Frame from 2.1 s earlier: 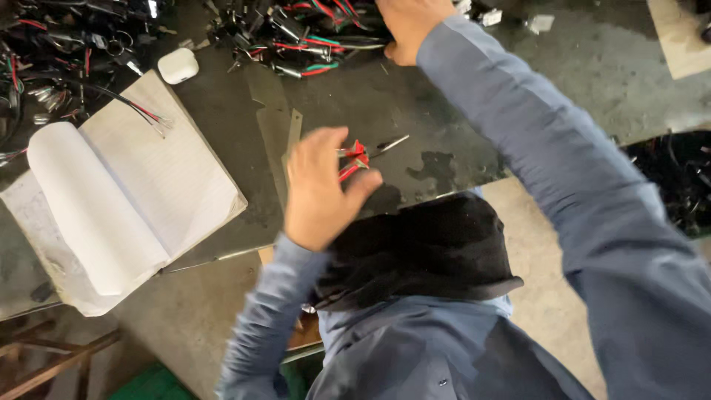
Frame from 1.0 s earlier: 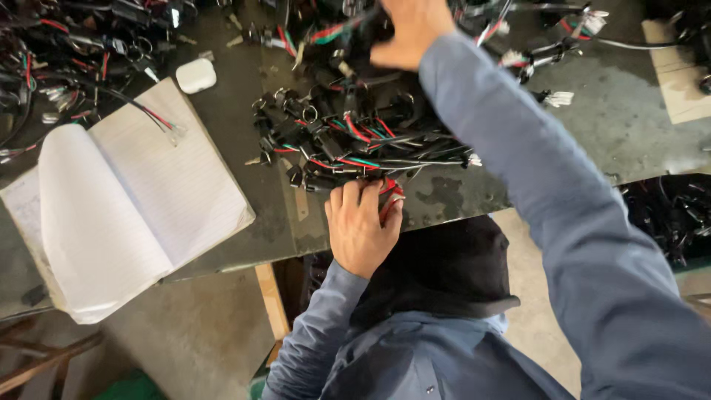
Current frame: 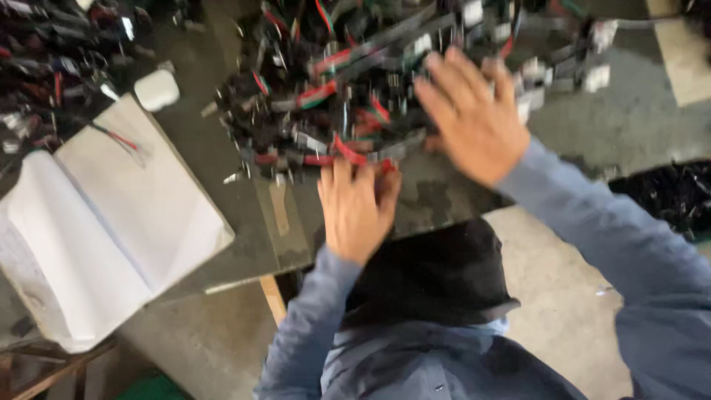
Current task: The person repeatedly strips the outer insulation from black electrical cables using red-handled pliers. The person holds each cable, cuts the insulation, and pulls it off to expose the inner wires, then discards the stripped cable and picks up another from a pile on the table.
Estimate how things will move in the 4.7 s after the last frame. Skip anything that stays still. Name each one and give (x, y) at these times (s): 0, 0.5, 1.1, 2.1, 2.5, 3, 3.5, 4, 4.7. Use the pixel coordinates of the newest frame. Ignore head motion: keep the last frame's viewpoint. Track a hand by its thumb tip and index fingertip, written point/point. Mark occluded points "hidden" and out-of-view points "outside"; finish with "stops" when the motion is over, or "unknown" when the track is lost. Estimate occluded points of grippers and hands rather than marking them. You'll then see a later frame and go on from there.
red-handled pliers: (384, 169) (384, 169) (384, 169) (384, 169) (384, 169) (384, 169) (384, 169) (388, 207) (413, 291)
bunch of black cables with key switches: (367, 89) (387, 162) stops
black cable with switch and white connector: hidden (353, 128) (466, 276) (337, 214) (364, 215) (369, 233) (363, 235) (425, 194) (391, 217)
left hand: (395, 186)/(378, 174) (399, 157)/(396, 124) (424, 309)/(432, 302) (388, 275)/(382, 255) (394, 280)/(381, 250) (409, 305)/(405, 280) (408, 313)/(413, 298) (400, 224)/(384, 206) (421, 310)/(415, 292)
right hand: (429, 153)/(418, 91) (412, 282)/(424, 253) (451, 284)/(438, 281) (407, 290)/(408, 263) (407, 293)/(401, 270) (407, 305)/(408, 283) (417, 311)/(415, 308) (436, 277)/(439, 249) (438, 302)/(434, 264)

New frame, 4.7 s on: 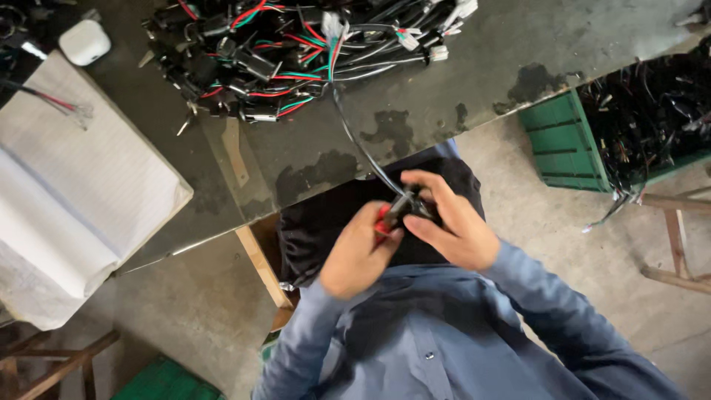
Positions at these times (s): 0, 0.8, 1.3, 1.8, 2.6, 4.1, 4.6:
red-handled pliers: (389, 218) (380, 227) (389, 235) (361, 190) (351, 115) stops
black cable with switch and white connector: (353, 138) (354, 140) (324, 209) (626, 40) hidden hidden hidden
black cable with switch and white connector: hidden hidden hidden hidden hidden (277, 175) (278, 146)
left hand: (398, 234)/(391, 217) (388, 233)/(376, 219) (396, 222)/(389, 205) (359, 197)/(350, 186) unknown
right hand: (412, 220)/(405, 184) (400, 212)/(403, 182) (425, 266)/(411, 240) (565, 94)/(623, 44) (412, 132)/(412, 93) (368, 212)/(365, 180) (364, 216)/(364, 185)

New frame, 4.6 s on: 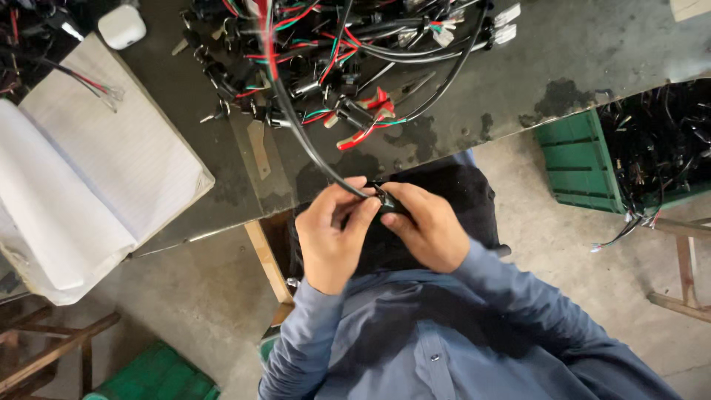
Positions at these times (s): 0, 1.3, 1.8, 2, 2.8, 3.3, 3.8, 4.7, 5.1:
red-handled pliers: (375, 113) (375, 113) (375, 113) (375, 113) (400, 216) (388, 211) (383, 217) (383, 219) (396, 121)
black cable with switch and white connector: (303, 139) (301, 167) (386, 152) (424, 92) (362, 164) (352, 152) (340, 161) (400, 139) hidden
black cable with metal key barrel: (437, 96) (437, 96) (437, 96) (404, 67) (383, 84) (383, 84) (383, 84) (383, 84) hidden
left hand: (370, 202)/(361, 184) (387, 210)/(393, 194) (389, 197)/(385, 161) (328, 101)/(312, 53) (408, 227)/(400, 211) (391, 224)/(378, 211) (397, 221)/(382, 206) (391, 218)/(378, 206) (349, 104)/(352, 79)
right hand: (382, 215)/(383, 185) (393, 217)/(401, 197) (432, 211)/(421, 198) (437, 186)/(438, 162) (432, 223)/(417, 189) (408, 202)/(403, 180) (407, 202)/(408, 174) (470, 172)/(472, 156) (469, 165)/(495, 137)

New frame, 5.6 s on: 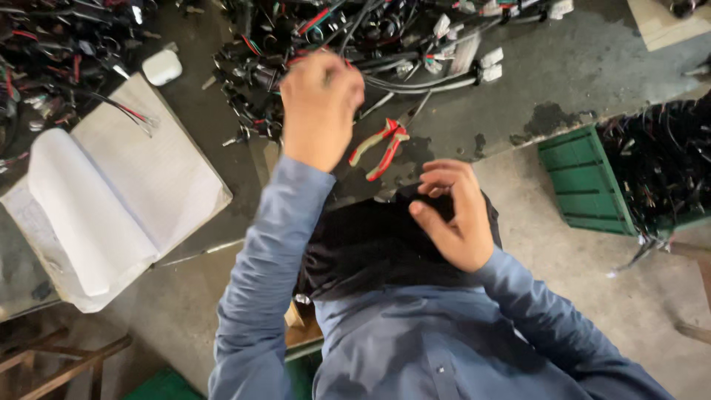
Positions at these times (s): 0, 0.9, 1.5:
black cable with switch and white connector: (389, 87) (328, 169) (311, 163)
left hand: (354, 97)/(351, 86) (337, 200)/(356, 210) (309, 188)/(332, 204)
right hand: (417, 204)/(426, 177) (386, 239)/(388, 218) (375, 240)/(370, 225)

